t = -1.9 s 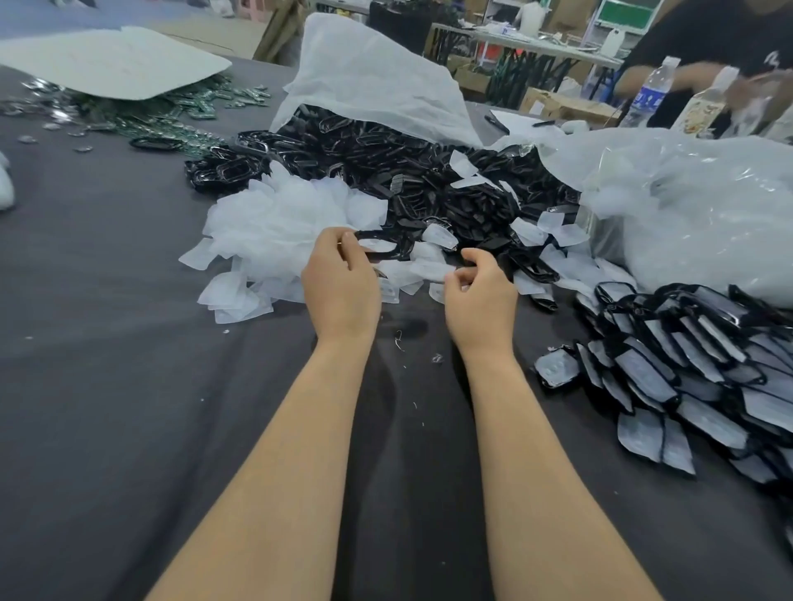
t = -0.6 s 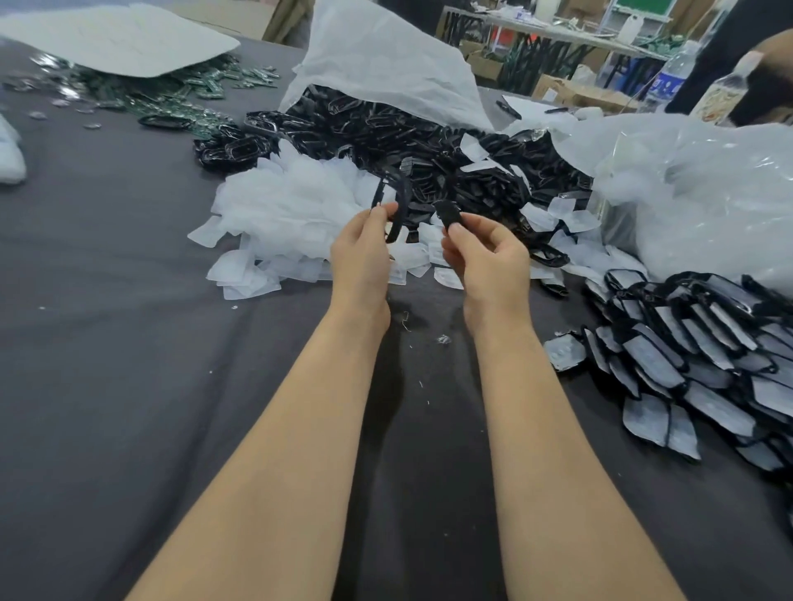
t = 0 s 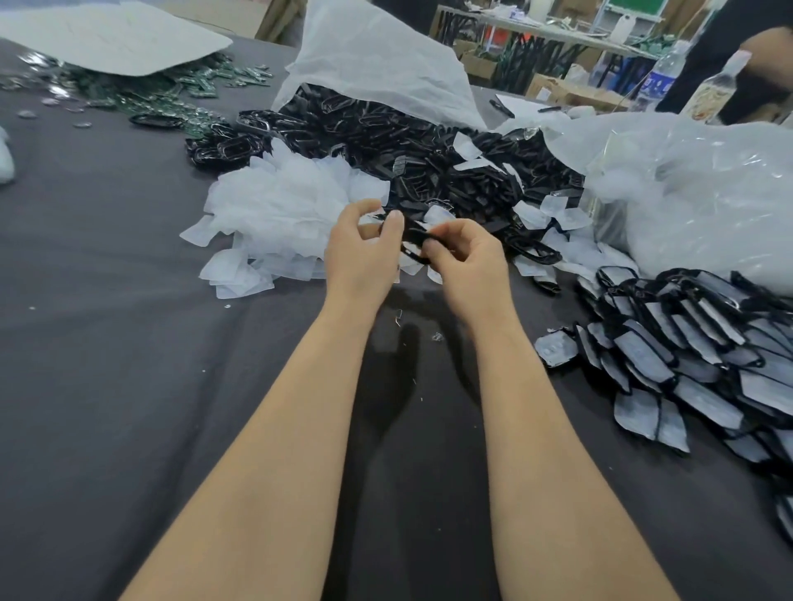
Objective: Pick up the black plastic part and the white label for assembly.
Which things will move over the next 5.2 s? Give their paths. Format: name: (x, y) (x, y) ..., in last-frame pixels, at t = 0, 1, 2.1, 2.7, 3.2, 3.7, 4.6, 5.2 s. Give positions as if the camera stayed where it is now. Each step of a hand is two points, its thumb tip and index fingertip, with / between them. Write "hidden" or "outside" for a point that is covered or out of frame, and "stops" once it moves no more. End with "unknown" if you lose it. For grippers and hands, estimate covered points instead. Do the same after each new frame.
black oval plastic shell: (406, 235) (415, 230) (419, 241) (388, 226) (395, 226) (369, 204) (367, 205) (374, 207)
small black button insert: (420, 235) (423, 233) (420, 242) (395, 226) (401, 226) (375, 203) (373, 203) (380, 206)
translucent white label: hidden hidden hidden hidden (443, 232) (471, 258) (433, 230) (446, 223)
left hand: (394, 216)/(390, 207) (404, 230)/(405, 216) (395, 238)/(403, 229) (370, 231)/(372, 226) (375, 228)/(375, 216) (350, 213)/(351, 205) (347, 212)/(348, 204) (355, 212)/(356, 202)
right hand: (426, 242)/(427, 234) (437, 230)/(439, 233) (435, 236)/(450, 229) (458, 250)/(452, 255) (458, 232)/(461, 220) (495, 254)/(501, 240) (436, 249)/(435, 230) (444, 238)/(458, 210)

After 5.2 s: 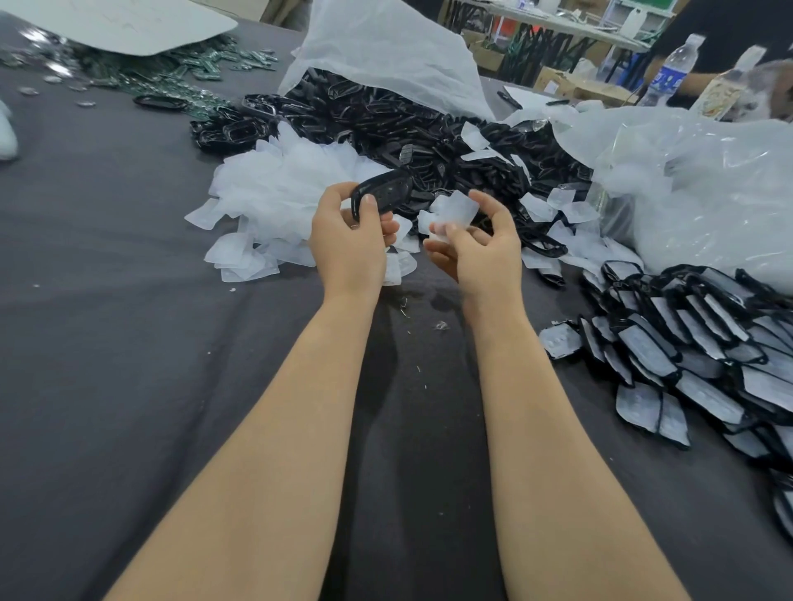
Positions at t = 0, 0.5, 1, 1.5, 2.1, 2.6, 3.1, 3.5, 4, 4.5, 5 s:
black oval plastic shell: (382, 193) (401, 205) (409, 207) (431, 213) (437, 221) (435, 226) (430, 225) (432, 229) (435, 238) (429, 229) (426, 224)
small black button insert: (388, 192) (407, 205) hidden hidden hidden hidden hidden hidden hidden hidden hidden
translucent white label: (454, 212) (461, 205) (424, 215) (435, 217) (438, 223) (440, 226) (433, 225) (435, 229) (437, 239) (432, 229) (428, 224)
left hand: (362, 197)/(364, 188) (381, 207)/(384, 197) (387, 207)/(392, 194) (417, 217)/(420, 203) (419, 220)/(427, 207) (413, 219)/(426, 206) (416, 224)/(416, 214) (420, 228)/(418, 220) (424, 228)/(428, 230) (410, 222)/(414, 224) (412, 228)/(414, 212)
right hand: (451, 227)/(466, 198) (455, 218)/(464, 208) (440, 217)/(447, 206) (454, 215)/(455, 212) (450, 222)/(444, 224) (456, 226)/(452, 219) (448, 224)/(445, 217) (448, 224)/(444, 225) (437, 233)/(439, 224) (442, 225)/(438, 214) (433, 233)/(440, 216)

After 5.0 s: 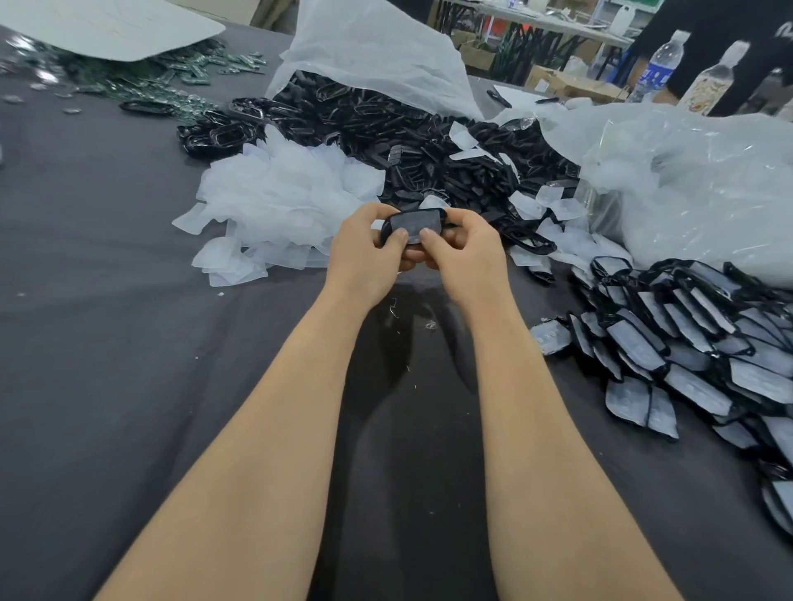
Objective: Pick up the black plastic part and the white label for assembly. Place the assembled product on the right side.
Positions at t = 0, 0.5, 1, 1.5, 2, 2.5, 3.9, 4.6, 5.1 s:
black oval plastic shell: (414, 226) (419, 231) (478, 212) (712, 279) hidden hidden hidden hidden hidden
translucent white label: (416, 226) (420, 231) (478, 212) (712, 279) hidden hidden hidden hidden hidden
black oval plastic shell: hidden hidden hidden hidden hidden hidden hidden (333, 126) (378, 124)
left hand: (400, 230)/(402, 213) (401, 238)/(408, 218) (443, 216)/(451, 196) (691, 260)/(677, 240) (656, 229)/(642, 207) (332, 140)/(339, 125) (306, 113)/(307, 106) (300, 118)/(300, 112) (305, 108)/(304, 100)
right hand: (422, 234)/(429, 217) (443, 237)/(429, 227) (499, 220)/(501, 197) (744, 287)/(752, 280) (695, 254)/(707, 234) (385, 191)/(374, 181) (331, 152)/(321, 168) (317, 139)/(318, 164) (378, 124)/(371, 127)

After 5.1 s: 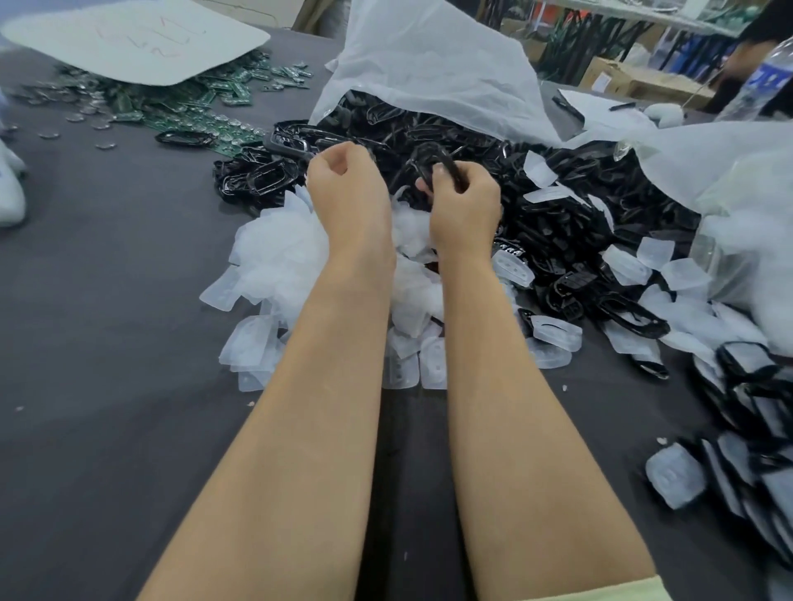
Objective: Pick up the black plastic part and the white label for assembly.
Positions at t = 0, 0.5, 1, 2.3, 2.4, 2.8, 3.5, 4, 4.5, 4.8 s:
black oval plastic shell: (441, 167) (465, 281) (415, 240) (477, 307) (492, 307) (501, 310) (485, 311) (489, 306) (484, 310) (497, 310)
small black button insert: hidden hidden hidden (520, 299) (503, 308) (506, 310) (490, 312) (494, 306) (492, 311) (507, 312)
left hand: (355, 156)/(355, 146) (425, 273)/(433, 271) (380, 227)/(393, 207) (448, 305)/(459, 305) (475, 312)/(484, 309) (491, 309)/(494, 311) (463, 304)/(471, 306) (471, 301)/(479, 314) (463, 306)/(464, 310) (483, 304)/(489, 315)
right hand: (442, 168)/(433, 170) (538, 284)/(534, 280) (456, 254)/(468, 257) (512, 308)/(513, 320) (501, 310)/(501, 327) (522, 293)/(505, 333) (507, 308)/(518, 299) (515, 301)/(527, 293) (523, 303)/(516, 307) (535, 296)/(536, 303)

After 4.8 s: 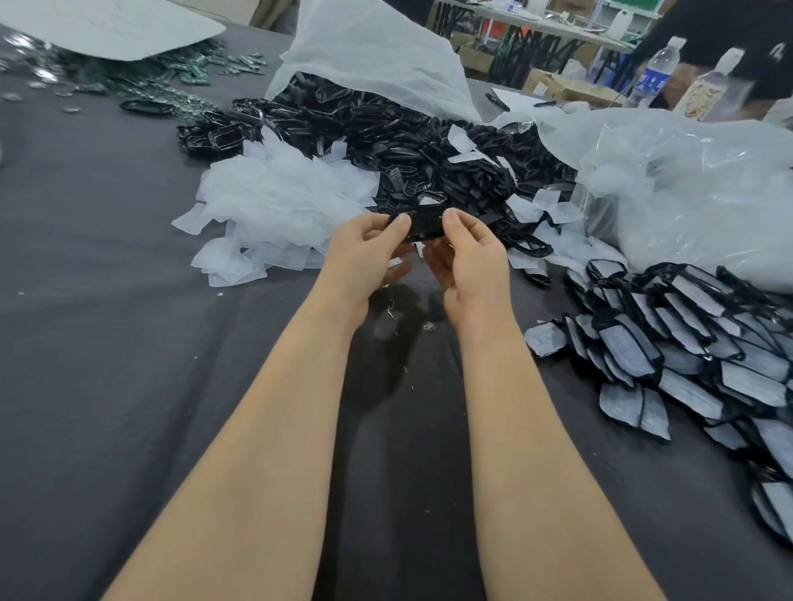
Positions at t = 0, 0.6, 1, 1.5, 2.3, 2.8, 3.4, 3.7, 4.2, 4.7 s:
black oval plastic shell: (415, 222) (407, 226) (411, 232) (341, 186) (360, 197) (379, 213) (408, 218) stops
small black button insert: (423, 223) (410, 227) (413, 233) (347, 184) (366, 196) (385, 213) hidden hidden hidden hidden
translucent white label: hidden hidden hidden (373, 265) (399, 251) (421, 203) (415, 219) stops
left hand: (404, 216)/(409, 225) (389, 222)/(394, 226) (394, 229)/(400, 218) (324, 198)/(318, 186) (343, 207)/(338, 194) (365, 213)/(366, 197) (398, 220)/(402, 201) (391, 216)/(404, 203) (395, 223)/(395, 206) (392, 224)/(392, 205)
right hand: (444, 212)/(442, 214) (429, 218)/(429, 215) (430, 232)/(431, 225) (361, 272)/(375, 257) (428, 258)/(414, 244) (439, 212)/(444, 198) (438, 218)/(433, 210) (440, 219)/(441, 212) (429, 224)/(426, 228) (418, 232)/(424, 228)

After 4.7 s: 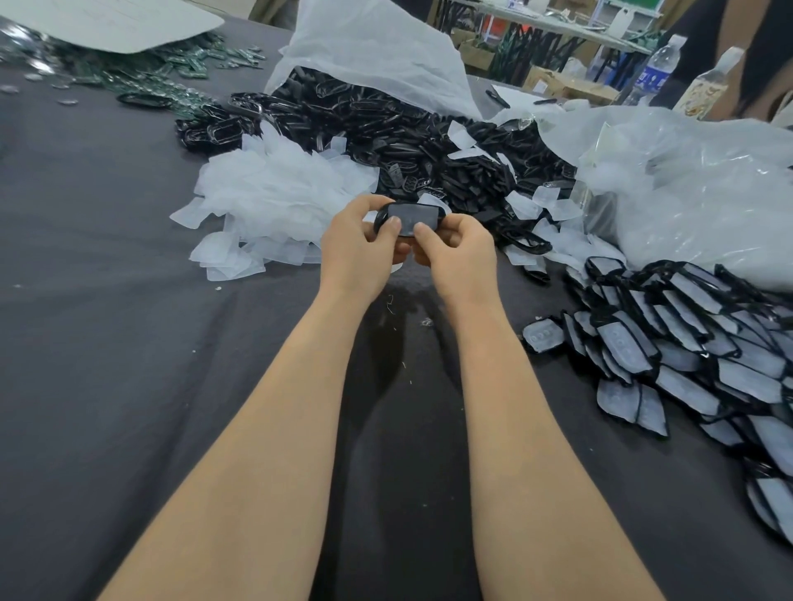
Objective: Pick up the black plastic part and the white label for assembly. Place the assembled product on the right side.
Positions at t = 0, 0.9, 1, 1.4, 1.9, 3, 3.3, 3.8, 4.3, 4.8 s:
black oval plastic shell: (409, 219) (420, 233) (420, 233) (412, 229) (409, 228) (687, 294) hidden hidden hidden hidden
translucent white label: (413, 219) (423, 233) (423, 233) (414, 229) (411, 228) (687, 294) hidden hidden hidden hidden
black oval plastic shell: (528, 242) (528, 242) (528, 242) (528, 242) (528, 242) (528, 242) (528, 242) (512, 235) (437, 203) (422, 200)
left hand: (391, 219)/(391, 200) (402, 233)/(415, 215) (401, 236)/(412, 215) (391, 234)/(396, 212) (391, 235)/(392, 210) (656, 271)/(630, 252) (616, 226)/(605, 215) (441, 201)/(447, 192) (424, 217)/(429, 202) (406, 191)/(417, 184)
right hand: (417, 227)/(424, 223) (420, 225)/(436, 223) (428, 225)/(436, 225) (436, 224)/(434, 223) (424, 235)/(434, 227) (717, 300)/(731, 299) (664, 245)/(663, 232) (487, 256)/(497, 243) (452, 211)/(438, 207) (475, 229)/(475, 205)

